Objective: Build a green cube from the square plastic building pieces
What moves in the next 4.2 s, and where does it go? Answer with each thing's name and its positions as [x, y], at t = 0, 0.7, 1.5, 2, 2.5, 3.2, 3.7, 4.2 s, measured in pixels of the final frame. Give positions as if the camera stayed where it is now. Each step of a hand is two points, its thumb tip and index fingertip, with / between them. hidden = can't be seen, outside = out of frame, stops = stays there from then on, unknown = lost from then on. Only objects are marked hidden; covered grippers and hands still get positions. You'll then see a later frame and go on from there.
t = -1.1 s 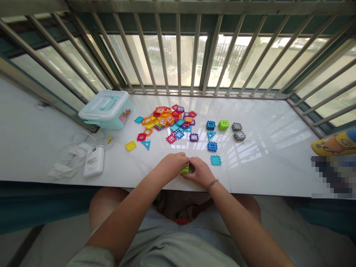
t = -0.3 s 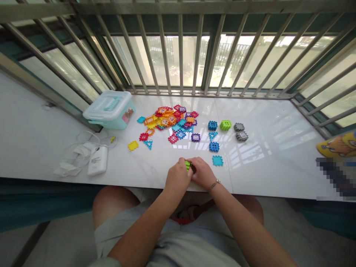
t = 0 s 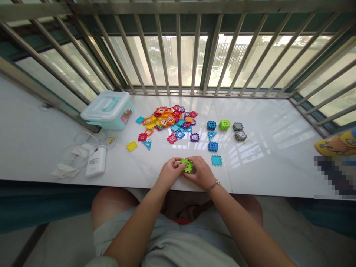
stack of green square pieces: [186, 166] [186, 167] [185, 165] [185, 166] [177, 162] [171, 157] stops
single green square piece: hidden [186, 165] [185, 162] [192, 159] [193, 158] [190, 157] [189, 158] [209, 145]
left hand: [186, 164]/[183, 161] [170, 164]/[169, 161] [173, 165]/[171, 165] [192, 170]/[182, 153] [180, 168]/[183, 157] [176, 161]/[177, 152] stops
right hand: [184, 172]/[184, 161] [184, 172]/[185, 162] [185, 169]/[185, 159] [190, 163]/[195, 158] [190, 161]/[195, 158] [188, 165]/[190, 161] [189, 164]/[192, 161] [207, 150]/[213, 152]

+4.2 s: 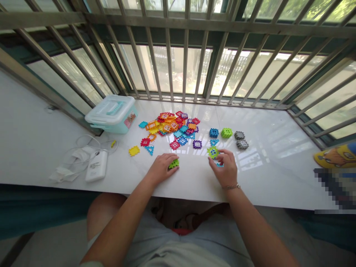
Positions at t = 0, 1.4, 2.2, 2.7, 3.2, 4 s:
stack of green square pieces: [174, 164] [173, 164] [172, 163] [172, 164] [173, 163] [187, 161]
single green square piece: [212, 153] [227, 131] stops
left hand: [177, 168]/[179, 159] [176, 167]/[179, 159] [180, 171]/[174, 154] [177, 167]/[173, 159] [178, 168]/[174, 160] [192, 166]/[187, 157]
right hand: [211, 159]/[216, 160] [225, 134]/[232, 131] [226, 133]/[232, 132] [227, 135]/[232, 134] [226, 134]/[228, 133] [224, 136]/[225, 135]

